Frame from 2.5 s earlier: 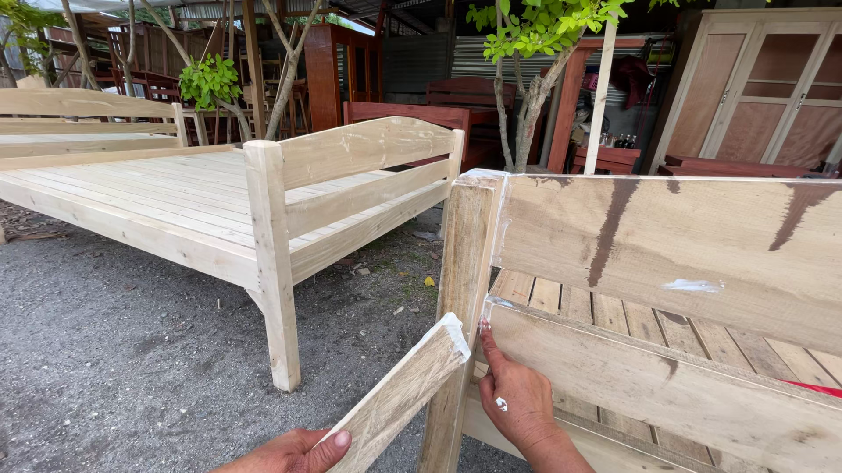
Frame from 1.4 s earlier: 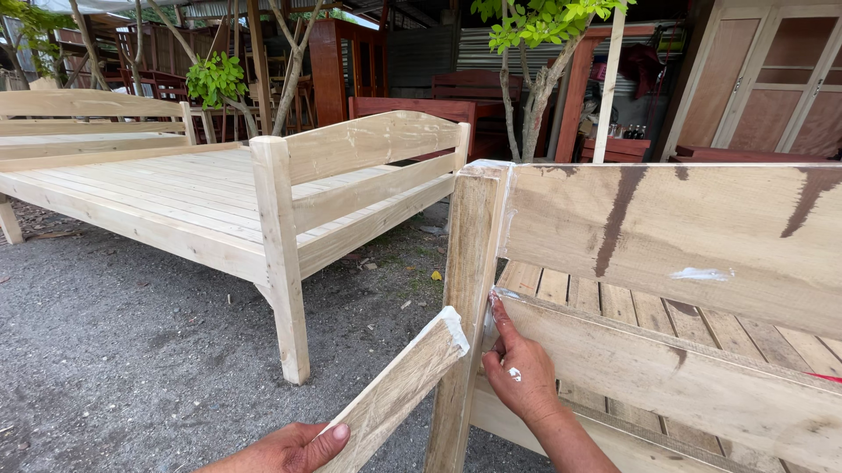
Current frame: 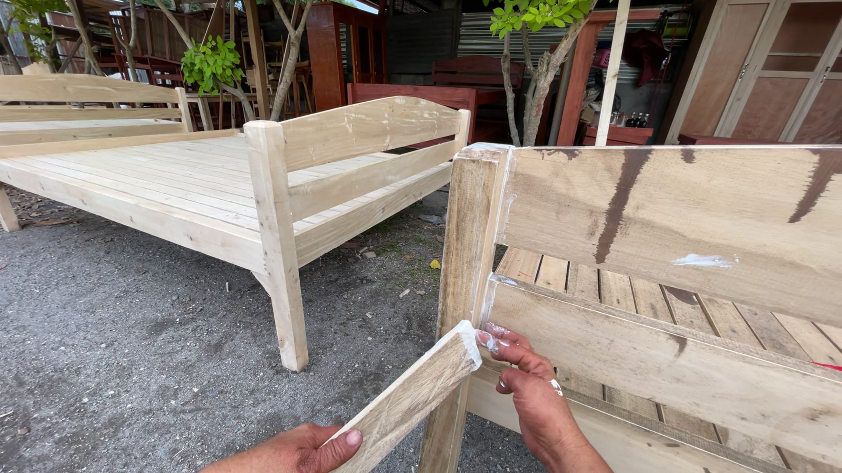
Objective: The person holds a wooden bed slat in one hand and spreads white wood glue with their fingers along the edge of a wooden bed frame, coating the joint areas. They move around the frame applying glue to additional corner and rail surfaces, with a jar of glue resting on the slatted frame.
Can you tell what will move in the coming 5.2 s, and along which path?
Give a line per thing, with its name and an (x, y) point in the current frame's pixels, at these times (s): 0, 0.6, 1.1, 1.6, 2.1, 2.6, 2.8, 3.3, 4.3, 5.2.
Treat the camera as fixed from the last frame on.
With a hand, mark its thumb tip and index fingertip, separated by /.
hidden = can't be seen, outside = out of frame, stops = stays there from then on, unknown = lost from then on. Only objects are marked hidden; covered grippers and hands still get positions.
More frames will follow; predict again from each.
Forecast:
wooden slat with white glue on its tip: (401, 401) (396, 406) (388, 403) (387, 401) (386, 403) (379, 408) (375, 407) (370, 409) (387, 414) (387, 428)
left hand: (350, 426)/(356, 447) (344, 434)/(355, 455) (335, 432)/(338, 455) (334, 428)/(324, 448) (336, 430)/(325, 450) (335, 434)/(336, 465) (328, 436)/(330, 464) (320, 437)/(315, 458) (338, 439)/(333, 460) (340, 460)/outside
right hand: (503, 382)/(482, 346) (505, 358)/(497, 320) (497, 381)/(487, 336) (506, 368)/(493, 304) (505, 391)/(489, 326) (503, 396)/(485, 342) (509, 395)/(491, 349) (489, 388)/(487, 354) (473, 404)/(479, 358) (490, 416)/(470, 385)

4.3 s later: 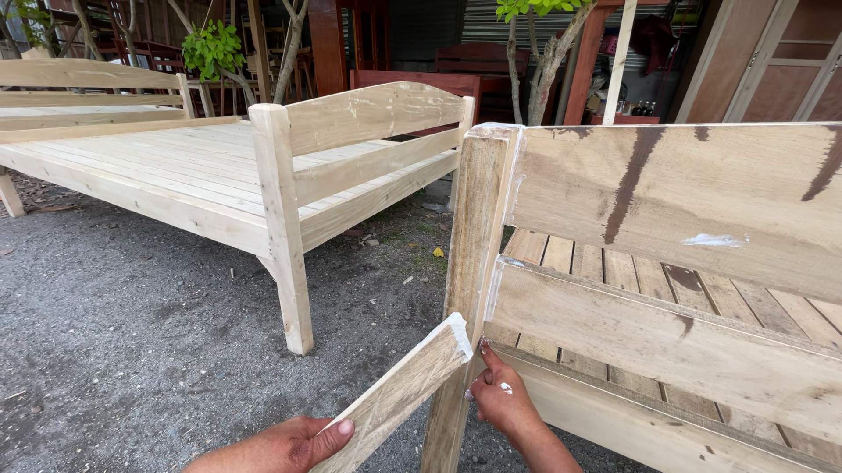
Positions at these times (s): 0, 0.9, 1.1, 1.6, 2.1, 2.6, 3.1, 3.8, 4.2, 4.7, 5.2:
wooden slat with white glue on its tip: (392, 395) (392, 409) (396, 407) (400, 410) (397, 412) (381, 407) stops
left hand: (345, 418)/(339, 439) (347, 438)/(346, 458) (345, 435)/(338, 461) (358, 442)/(352, 464) (353, 447)/(354, 457) (334, 436)/(324, 451) (335, 442)/(319, 458) (339, 442)/(330, 471) (336, 438)/(334, 464) (333, 444)/(326, 471) (339, 441)/(336, 465)
right hand: (477, 387)/(483, 343) (494, 398)/(474, 368) (494, 395)/(476, 361) (497, 400)/(481, 374) (498, 403)/(485, 357) (485, 373)/(489, 342) (487, 382)/(494, 334) (489, 409)/(491, 348) (491, 420)/(479, 377) (488, 397)/(500, 347) (497, 374)/(496, 348)

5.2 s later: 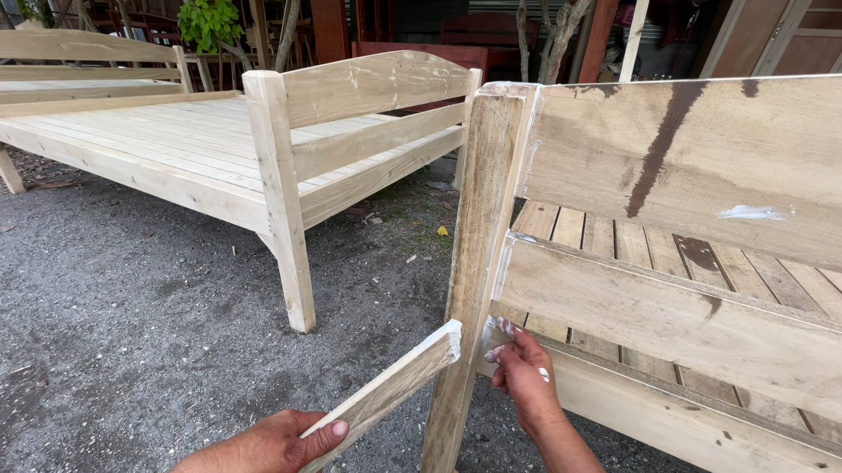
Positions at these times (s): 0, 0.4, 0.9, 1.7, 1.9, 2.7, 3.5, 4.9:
wooden slat with white glue on its tip: (380, 392) (385, 393) (388, 394) (382, 403) (377, 405) (385, 405) (391, 405) (398, 416)
left hand: (341, 420)/(339, 442) (346, 422)/(344, 446) (348, 424)/(348, 452) (351, 428)/(345, 466) (344, 429)/(335, 470) (352, 430)/(348, 460) (360, 429)/(359, 452) (366, 445)/outside
right hand: (502, 354)/(502, 328) (498, 363)/(492, 319) (497, 361)/(496, 315) (493, 407)/(485, 350) (496, 400)/(494, 348) (490, 382)/(491, 320) (488, 412)/(479, 363) (496, 404)/(482, 367)

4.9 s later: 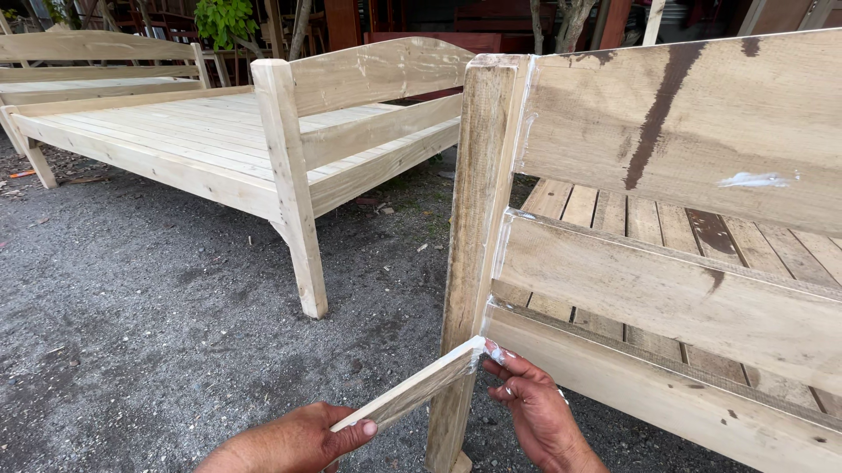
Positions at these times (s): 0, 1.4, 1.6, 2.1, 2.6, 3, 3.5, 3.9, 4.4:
wooden slat with white glue on its tip: (404, 395) (385, 397) stops
left hand: (372, 422)/(359, 453) (354, 416)/(343, 455) (356, 414)/(347, 453) (356, 419)/(350, 450) (357, 419)/(346, 446) (353, 415)/(340, 448) (353, 417)/(344, 449) (356, 424)/(352, 445) (352, 425)/(345, 445)
right hand: (502, 386)/(489, 351) (510, 369)/(499, 315) (505, 375)/(495, 317) (500, 411)/(488, 352) (504, 414)/(486, 357) (501, 381)/(506, 335) (492, 406)/(487, 353) (494, 401)/(477, 368) (483, 402)/(469, 364)

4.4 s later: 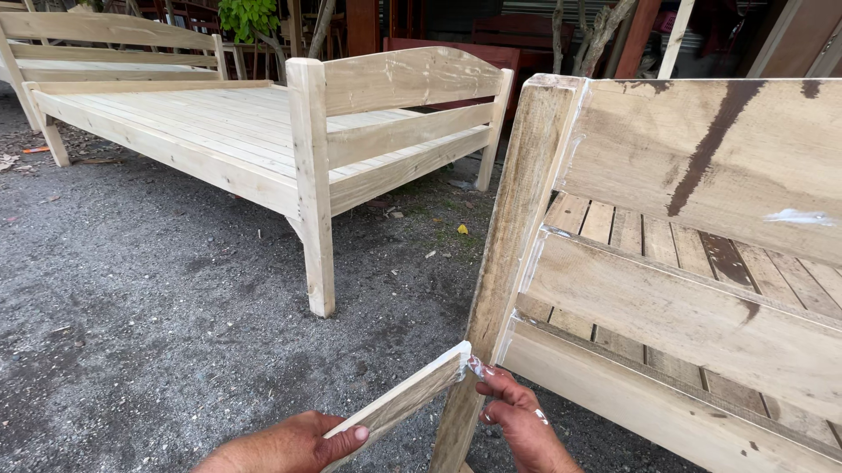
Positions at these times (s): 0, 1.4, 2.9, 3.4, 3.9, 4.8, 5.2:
wooden slat with white glue on its tip: (393, 405) (370, 412) (360, 415) (360, 417) (366, 417) (353, 418) (345, 424)
left hand: (363, 428)/(351, 448) (350, 423)/(338, 453) (347, 421)/(336, 449) (346, 428)/(327, 463) (348, 427)/(337, 446) (344, 421)/(330, 455) (338, 428)/(323, 465)
right hand: (489, 414)/(476, 374) (502, 416)/(471, 374) (503, 438)/(467, 384) (499, 433)/(467, 379) (495, 408)/(476, 361) (492, 429)/(470, 383) (497, 424)/(466, 381)

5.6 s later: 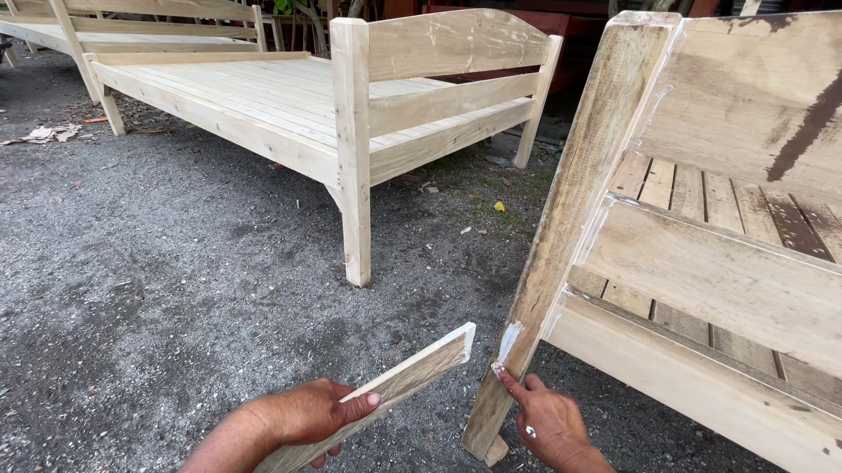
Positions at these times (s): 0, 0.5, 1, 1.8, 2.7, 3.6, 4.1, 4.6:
wooden slat with white glue on its tip: (383, 389) (394, 390) (389, 393) (398, 384) (420, 337) (422, 328) (427, 324) (421, 317)
left hand: (378, 394)/(362, 426) (393, 392)/(380, 417) (387, 394)/(372, 421) (388, 389)/(373, 418) (402, 341)/(388, 372) (404, 336)/(396, 363) (401, 333)/(397, 359) (393, 323)/(387, 349)
right hand: (527, 413)/(499, 367) (523, 422)/(494, 371) (517, 431)/(488, 381) (523, 416)/(489, 375) (554, 361)/(523, 318) (547, 351)/(523, 295) (535, 345)/(507, 284) (577, 285)/(559, 221)

